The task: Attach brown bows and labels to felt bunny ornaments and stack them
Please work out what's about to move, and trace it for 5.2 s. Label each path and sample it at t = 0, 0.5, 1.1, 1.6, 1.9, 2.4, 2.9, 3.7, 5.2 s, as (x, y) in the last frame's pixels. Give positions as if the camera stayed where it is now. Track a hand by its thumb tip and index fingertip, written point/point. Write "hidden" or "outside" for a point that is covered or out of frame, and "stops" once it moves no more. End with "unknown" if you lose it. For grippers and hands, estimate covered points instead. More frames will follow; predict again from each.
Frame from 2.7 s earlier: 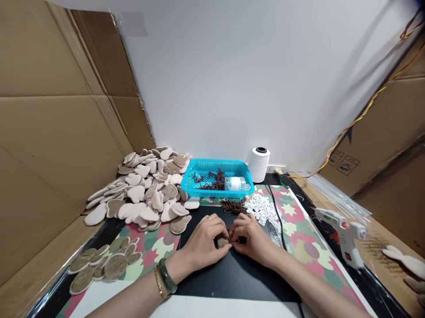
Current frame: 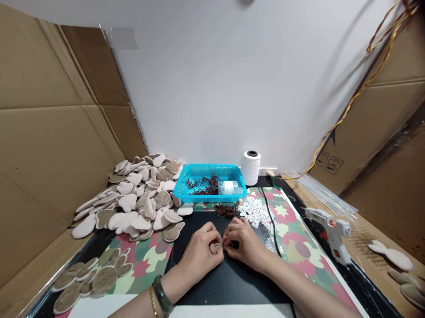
brown felt bunny ornament: (216, 247) (220, 246) (221, 240) (240, 239) (238, 239) (233, 235) (230, 235) (228, 229) (226, 225)
left hand: (216, 247)/(221, 250) (215, 247)/(218, 248) (217, 240)/(220, 242) (239, 240)/(241, 240) (233, 239)/(237, 241) (228, 236)/(232, 239) (226, 236)/(231, 239) (225, 232)/(227, 233) (228, 226)/(225, 227)
right hand: (227, 246)/(224, 251) (235, 205)/(237, 205) (248, 217)/(250, 223) (247, 251)/(246, 261) (247, 262)/(241, 270) (236, 244)/(237, 254) (231, 240)/(234, 252) (233, 245)/(228, 252) (230, 234)/(229, 243)

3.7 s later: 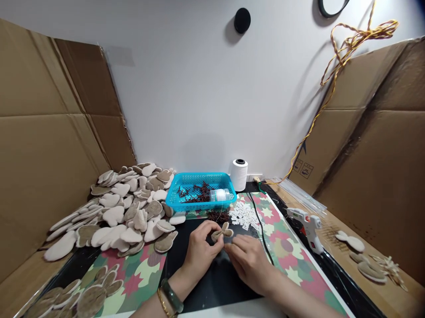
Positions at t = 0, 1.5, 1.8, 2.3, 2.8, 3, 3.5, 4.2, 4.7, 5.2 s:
brown felt bunny ornament: (222, 233) (220, 229) (216, 234) (228, 246) (215, 238) (219, 230) (226, 244) (220, 227) (221, 234) (225, 235)
left hand: (219, 236)/(222, 237) (223, 229)/(220, 231) (223, 235)/(221, 237) (224, 246)/(229, 247) (217, 236)/(219, 239) (217, 231)/(217, 234) (220, 242)/(225, 244) (221, 228)/(219, 228) (222, 237)/(222, 239) (224, 240)/(223, 236)
right hand: (228, 247)/(224, 255) (225, 237)/(224, 245) (225, 234)/(220, 240) (231, 226)/(222, 227) (227, 232)/(225, 239) (225, 241)/(220, 249) (228, 228)/(228, 235) (222, 228)/(224, 235) (216, 219)/(216, 223) (230, 218)/(230, 228)

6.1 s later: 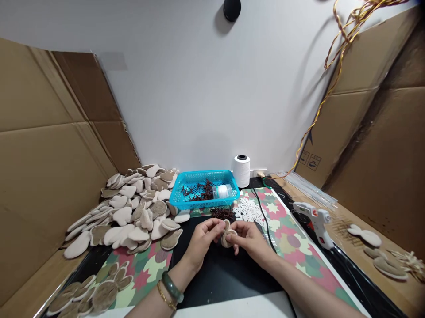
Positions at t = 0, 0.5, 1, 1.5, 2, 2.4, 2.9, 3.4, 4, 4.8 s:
brown felt bunny ornament: (227, 235) (224, 239) (225, 240) (107, 303) (111, 288) stops
brown felt bunny ornament: hidden hidden hidden hidden (193, 249) (220, 246) (217, 246) stops
left hand: (226, 224)/(226, 227) (224, 221)/(221, 225) (231, 233)/(226, 233) (119, 298)/(129, 290) (184, 256)/(192, 259) (215, 253)/(221, 254) (215, 252)/(220, 253) (214, 252)/(217, 254) (213, 252)/(216, 251) (215, 253)/(219, 251)
right hand: (224, 239)/(228, 238) (219, 247)/(228, 247) (220, 246)/(228, 249) (193, 250)/(187, 252) (201, 252)/(199, 256) (226, 249)/(222, 254) (225, 249)/(221, 253) (221, 248)/(222, 255) (223, 251)/(223, 255) (224, 250)/(225, 255)

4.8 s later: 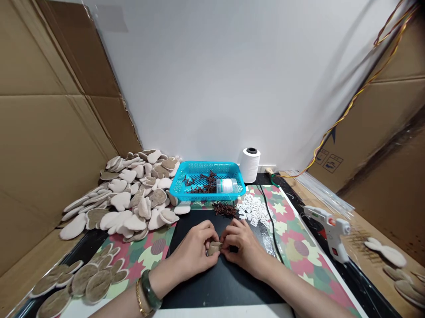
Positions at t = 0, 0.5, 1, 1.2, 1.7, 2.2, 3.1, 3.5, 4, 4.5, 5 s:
brown felt bunny ornament: (214, 247) (216, 249) (208, 237) (205, 223) (233, 240) (234, 243) (227, 238) (227, 233) (230, 244) (226, 232) (225, 229)
left hand: (214, 252)/(218, 250) (212, 249)/(215, 253) (206, 237)/(206, 238) (208, 225)/(207, 229) (231, 242)/(233, 244) (226, 243)/(232, 246) (221, 236)/(228, 238) (222, 234)/(225, 236) (226, 243)/(231, 245) (222, 235)/(224, 238) (222, 231)/(223, 234)
right hand: (224, 249)/(225, 255) (221, 238)/(222, 242) (216, 199)/(221, 208) (227, 231)/(228, 242) (246, 273)/(245, 288) (235, 238)/(237, 252) (226, 223)/(229, 233) (226, 240)/(231, 251) (229, 234)/(231, 239) (229, 242)/(229, 252) (230, 238)/(233, 241)

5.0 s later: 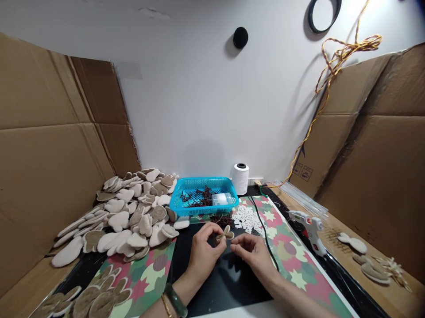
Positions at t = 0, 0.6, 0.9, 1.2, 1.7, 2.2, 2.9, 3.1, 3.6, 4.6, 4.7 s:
brown felt bunny ornament: (224, 235) (225, 237) (239, 258) (221, 244) (232, 248) (219, 230) (243, 257) (227, 238) (228, 240) (224, 246) (223, 241)
left hand: (223, 237)/(224, 240) (223, 240)/(225, 242) (231, 256)/(240, 260) (222, 241)/(227, 245) (228, 249)/(231, 250) (219, 232)/(218, 234) (236, 252)/(236, 254) (226, 241)/(227, 242) (231, 238)/(224, 234) (224, 226)/(220, 233) (219, 221)/(219, 230)
right hand: (230, 242)/(232, 246) (230, 243)/(231, 249) (239, 235)/(224, 239) (230, 233)/(229, 240) (228, 236)/(231, 241) (224, 235)/(223, 241) (214, 222)/(219, 227) (228, 213)/(226, 219) (230, 222)/(230, 231) (220, 245)/(224, 249) (221, 244)/(223, 246)

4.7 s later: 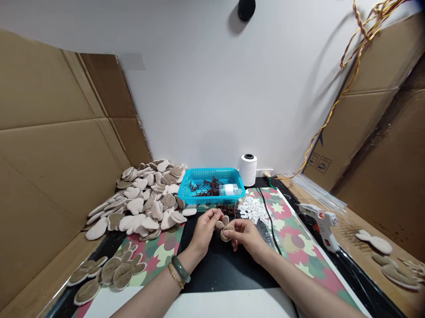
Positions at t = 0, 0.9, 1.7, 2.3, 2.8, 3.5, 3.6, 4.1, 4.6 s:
brown felt bunny ornament: (225, 230) hidden (142, 262) stops
brown felt bunny ornament: hidden (183, 218) (225, 247) (228, 239) (226, 239) (223, 241) stops
right hand: (223, 232)/(226, 234) (185, 229)/(184, 221) (247, 241)/(239, 240) (237, 242)/(231, 245) (233, 243)/(230, 246) (229, 241)/(230, 248) (229, 241)/(230, 249) (229, 244)/(230, 249) (229, 246)/(230, 248)

